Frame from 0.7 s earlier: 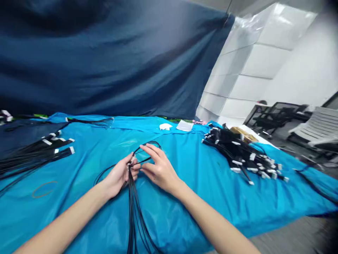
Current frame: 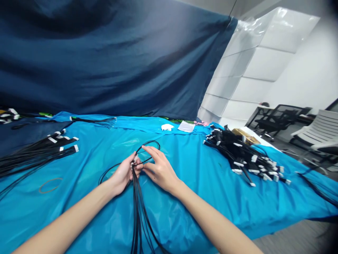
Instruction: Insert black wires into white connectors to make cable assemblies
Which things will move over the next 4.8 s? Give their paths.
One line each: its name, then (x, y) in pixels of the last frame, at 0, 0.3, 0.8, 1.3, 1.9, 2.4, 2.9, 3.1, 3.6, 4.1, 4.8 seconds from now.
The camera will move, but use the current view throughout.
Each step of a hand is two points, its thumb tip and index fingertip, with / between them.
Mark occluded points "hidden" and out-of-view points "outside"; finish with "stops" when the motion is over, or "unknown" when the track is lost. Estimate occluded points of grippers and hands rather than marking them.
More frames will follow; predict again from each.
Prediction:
left hand: (137, 153)/(138, 162) (136, 152)/(138, 163) (138, 153)/(137, 161) (138, 153)/(137, 162) (137, 153)/(137, 162) (139, 154)/(137, 163) (133, 151)/(132, 159) (133, 153)/(133, 161) (138, 154)/(139, 162) stops
right hand: (144, 168)/(141, 167) (143, 170)/(139, 167) (141, 171)/(139, 169) (143, 169)/(141, 168) (146, 166)/(141, 168) (145, 169)/(140, 167) (146, 169)/(139, 169) (144, 171)/(139, 168) (141, 175)/(138, 172) (143, 172)/(142, 172) (143, 170)/(142, 170)

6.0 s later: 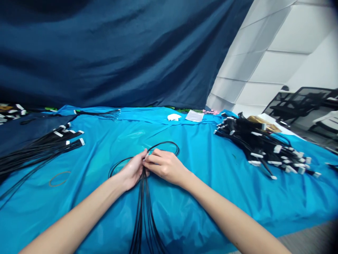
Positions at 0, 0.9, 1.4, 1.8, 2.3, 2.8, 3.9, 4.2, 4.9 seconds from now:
right hand: (146, 167)/(145, 166) (144, 170)/(146, 170) (148, 166)/(143, 165) (149, 160)/(144, 161) (147, 159)/(143, 161) (160, 146)/(158, 147) (160, 152)/(153, 147) (155, 155)/(153, 158) (154, 156)/(154, 161)

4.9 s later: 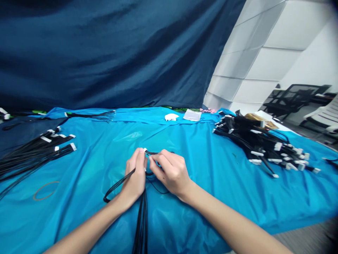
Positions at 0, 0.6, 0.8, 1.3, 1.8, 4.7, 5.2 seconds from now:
bundle of black wires with white connector: (145, 176) (146, 177) (146, 177) (131, 175) (133, 179) (134, 181) (135, 179)
left hand: (145, 151)/(143, 164) (145, 151)/(147, 164) (146, 151)/(146, 165) (137, 150)/(136, 157) (147, 158)/(143, 162) unknown
right hand: (152, 160)/(152, 166) (149, 160)/(152, 165) (150, 159)/(152, 163) (142, 179)/(140, 177) (140, 175)/(138, 171) (137, 175)/(137, 173) (137, 177)/(139, 176)

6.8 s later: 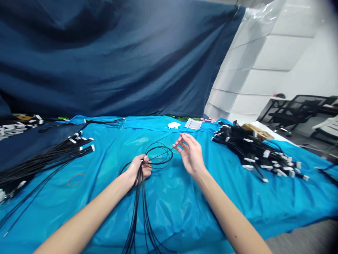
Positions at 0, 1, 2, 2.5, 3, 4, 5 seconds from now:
right hand: (184, 135)/(182, 135) (179, 138)/(176, 138) (172, 142)/(168, 144) (172, 141)/(168, 143) (166, 146)/(162, 148) (168, 145)/(164, 146) (172, 141)/(169, 143)

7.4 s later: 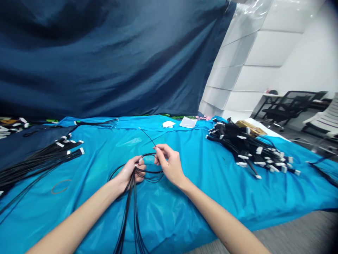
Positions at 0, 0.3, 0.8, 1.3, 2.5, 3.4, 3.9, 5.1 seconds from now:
right hand: (157, 149)/(153, 151) (156, 151)/(151, 151) (156, 151)/(152, 150) (162, 146)/(159, 145) (159, 147)/(155, 146) (159, 148)/(154, 148) (158, 149)/(154, 149) (157, 150)/(153, 150)

